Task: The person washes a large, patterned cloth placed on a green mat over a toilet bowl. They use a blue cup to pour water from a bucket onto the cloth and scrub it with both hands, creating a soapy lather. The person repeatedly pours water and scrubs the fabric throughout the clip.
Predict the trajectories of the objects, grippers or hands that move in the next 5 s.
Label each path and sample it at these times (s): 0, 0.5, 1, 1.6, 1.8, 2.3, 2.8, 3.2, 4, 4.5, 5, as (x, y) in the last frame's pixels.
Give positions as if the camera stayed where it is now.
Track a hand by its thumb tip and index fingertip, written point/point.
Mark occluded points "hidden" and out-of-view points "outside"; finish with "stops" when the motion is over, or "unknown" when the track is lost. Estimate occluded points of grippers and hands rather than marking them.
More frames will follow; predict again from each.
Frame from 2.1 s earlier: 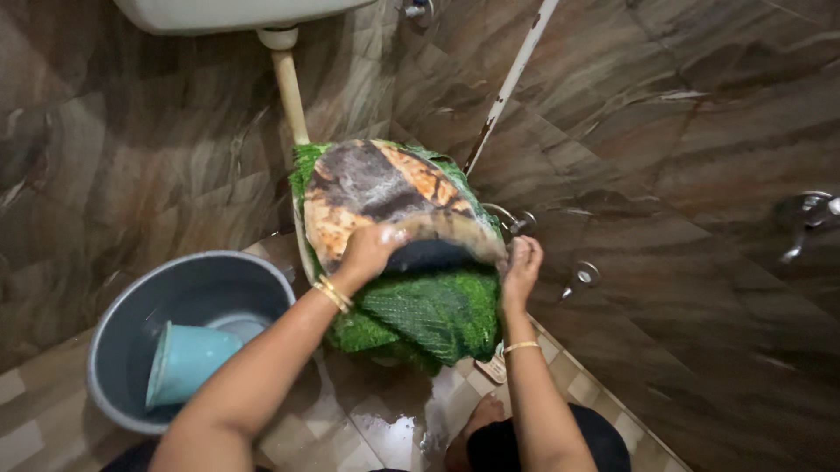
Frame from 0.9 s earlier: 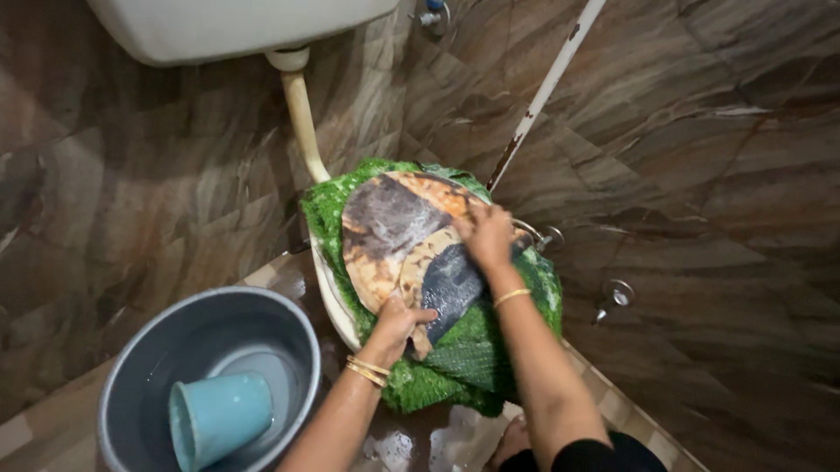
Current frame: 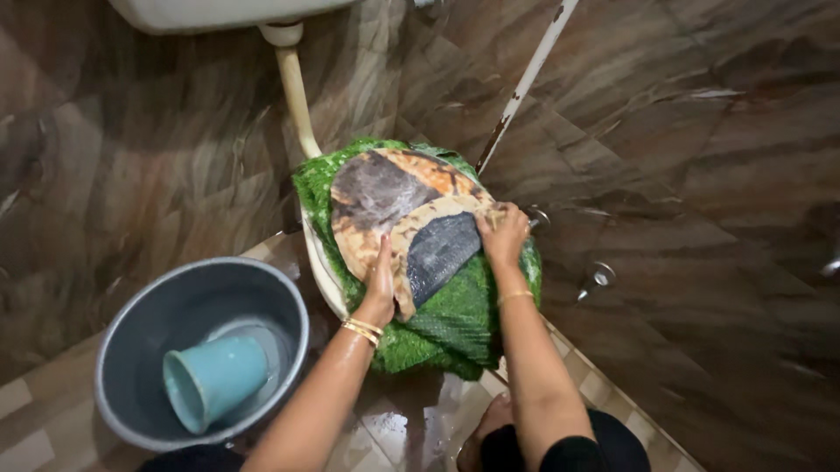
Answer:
oval patterned cloth mat: (404, 226) (402, 228) (417, 252) (425, 249) (424, 252) (424, 252) (426, 251) (431, 255) (425, 244) (421, 259) (419, 257)
small yellowish soap bar: (493, 216) (506, 269) (471, 260) (476, 260) (476, 258) (475, 261) (481, 258) (473, 261) (493, 251) hidden hidden
left hand: (384, 238)/(392, 235) (432, 259)/(437, 243) (420, 265)/(423, 237) (394, 187)/(399, 169) (401, 215)/(405, 205) (405, 173)/(406, 158) (451, 243)/(461, 222) (377, 244)/(390, 214) (440, 307)/(451, 269) (455, 239)/(457, 208) (449, 233)/(453, 208)
right hand: (473, 218)/(495, 204) (482, 276)/(497, 253) (452, 262)/(469, 245) (456, 259)/(476, 241) (456, 256)/(477, 239) (454, 258)/(475, 242) (460, 257)/(481, 240) (453, 260)/(475, 243) (479, 248)/(498, 234) (550, 346)/(565, 347) (546, 276)/(553, 271)

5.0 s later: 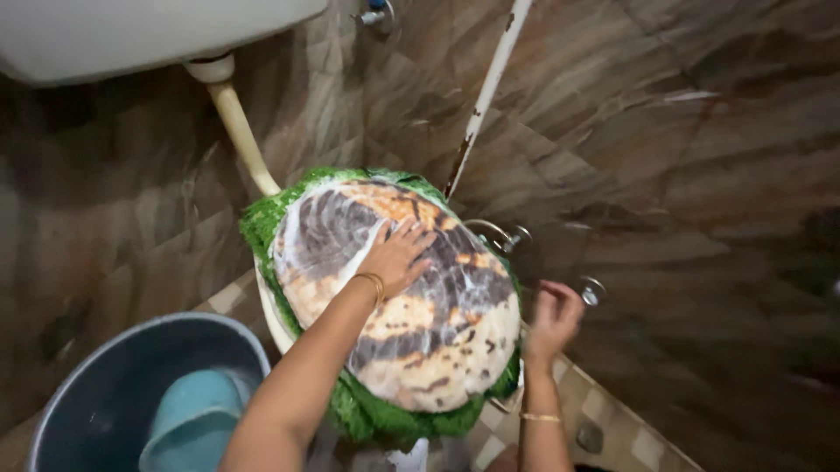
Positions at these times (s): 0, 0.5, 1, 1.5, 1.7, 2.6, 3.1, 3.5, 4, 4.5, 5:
left hand: (428, 264)/(431, 235) (389, 280)/(359, 239) (382, 271)/(360, 239) (376, 269)/(354, 237) (372, 253)/(359, 227) (370, 250)/(358, 222) (419, 308)/(407, 269) (383, 257)/(376, 235) (376, 292)/(371, 250) (448, 338)/(456, 303) (499, 296)/(505, 268)
right hand: (537, 302)/(544, 295) (438, 259)/(444, 236) (434, 262)/(449, 234) (467, 304)/(469, 275) (391, 285)/(398, 259) (394, 381)/(393, 329) (436, 274)/(434, 250) (458, 305)/(456, 292) (481, 298)/(477, 278) (481, 303)/(489, 275) (488, 308)/(502, 268)

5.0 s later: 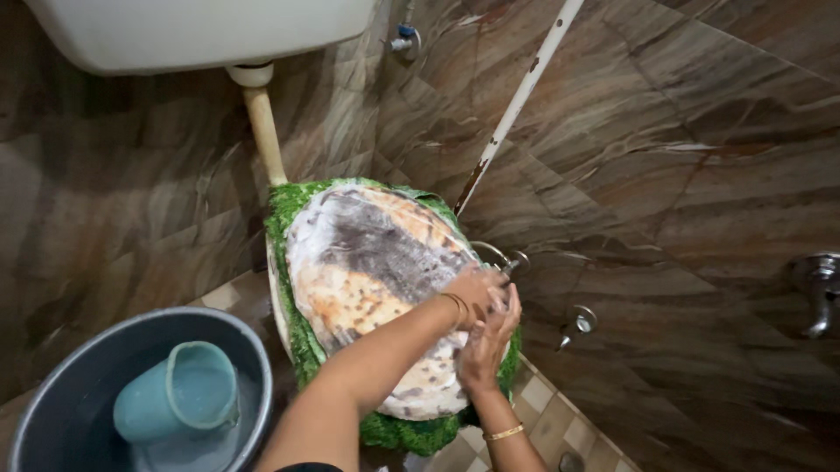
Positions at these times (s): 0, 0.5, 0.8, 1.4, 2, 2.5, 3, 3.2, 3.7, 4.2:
oval patterned cloth mat: (387, 296) (397, 301) (392, 301) (401, 302) stops
left hand: (489, 313)/(497, 286) (413, 244)/(405, 207) (485, 289)/(480, 270) (372, 322)/(369, 277) (356, 281)/(358, 247) (395, 278)/(391, 246) (459, 383)/(459, 329) (410, 278)/(395, 240) (458, 339)/(467, 313) (391, 297)/(386, 260)
right hand: (481, 320)/(496, 284) (472, 317)/(478, 286) (474, 318)/(478, 290) (468, 316)/(469, 298) (485, 318)/(467, 307) (467, 312)/(465, 306) (504, 312)/(492, 298) (502, 310)/(488, 298) (524, 323)/(517, 299) (496, 303)/(491, 300)

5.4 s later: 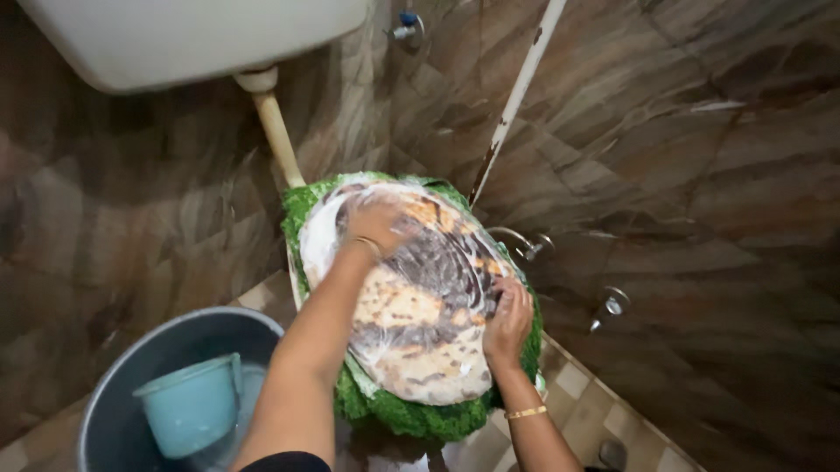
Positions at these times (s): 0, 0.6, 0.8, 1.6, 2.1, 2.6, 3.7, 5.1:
left hand: (415, 238)/(403, 212) (459, 347)/(456, 295) (387, 252)/(380, 219) (419, 288)/(407, 261) (416, 286)/(407, 261) (407, 281)/(398, 260) (373, 240)/(359, 219) (361, 243)/(324, 212)
right hand: (509, 286)/(496, 291) (474, 294)/(482, 290) (480, 295)/(485, 292) (461, 281)/(467, 256) (452, 295)/(466, 273) (444, 276)/(453, 254) (416, 248)/(427, 221) (341, 259)/(334, 228)

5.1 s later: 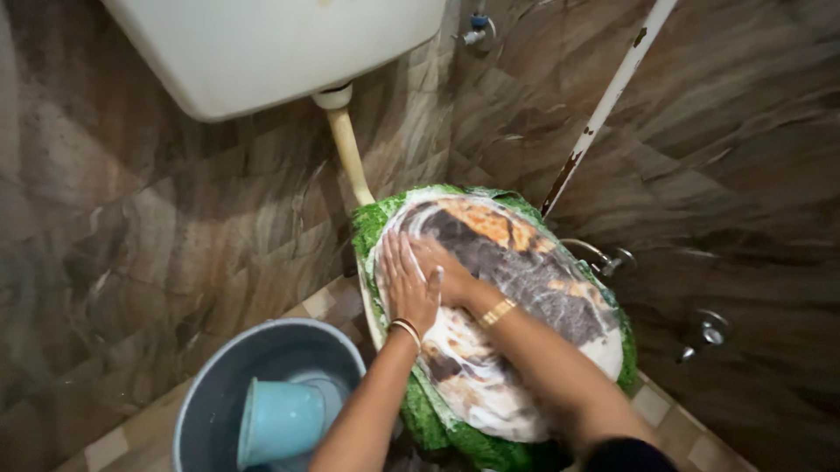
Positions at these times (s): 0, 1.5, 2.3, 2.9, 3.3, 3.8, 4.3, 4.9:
left hand: (443, 269)/(402, 233) (442, 265)/(408, 233) (440, 265)/(419, 239) (429, 266)/(417, 241) (483, 337)/(473, 299) (467, 303)/(473, 273) (425, 277)/(431, 245) (461, 275)/(469, 249)
right hand: (415, 281)/(407, 247) (503, 263)/(508, 229) (438, 290)/(434, 253) (444, 308)/(434, 280) (547, 353)/(549, 320) (564, 372)/(561, 342) (568, 368)/(566, 344) (563, 375)/(565, 343)

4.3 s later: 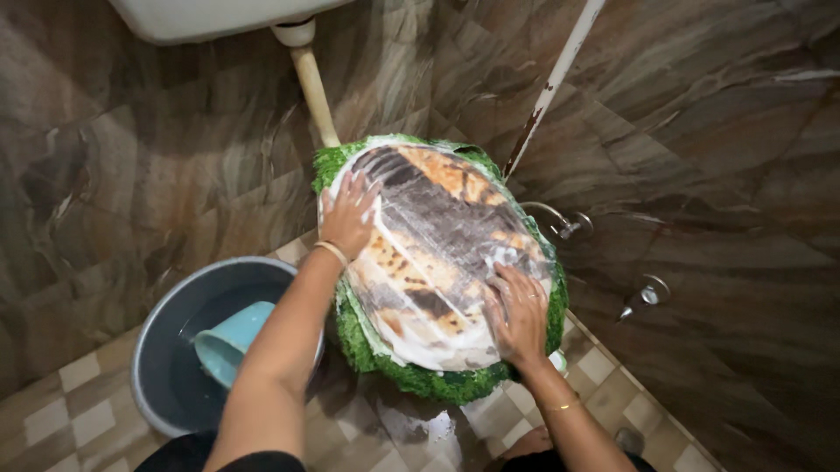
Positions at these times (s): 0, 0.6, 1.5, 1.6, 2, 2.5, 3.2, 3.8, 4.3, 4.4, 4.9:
left hand: (375, 221)/(381, 191) (410, 222)/(420, 198) (489, 308)/(507, 263) (456, 311)/(467, 268) (489, 227)/(482, 185) (419, 207)/(414, 171) (419, 218)/(415, 182) (430, 276)/(431, 239) (417, 238)/(412, 212) stops
right hand: (488, 301)/(491, 281) (484, 307)/(490, 280) (485, 307)/(501, 274) (483, 309)/(497, 274) (481, 309)/(492, 272) (480, 310)/(487, 281) (478, 305)/(486, 281) (454, 311)/(456, 273) (419, 278)/(423, 250) (436, 257)/(442, 232) (462, 262)/(470, 234)

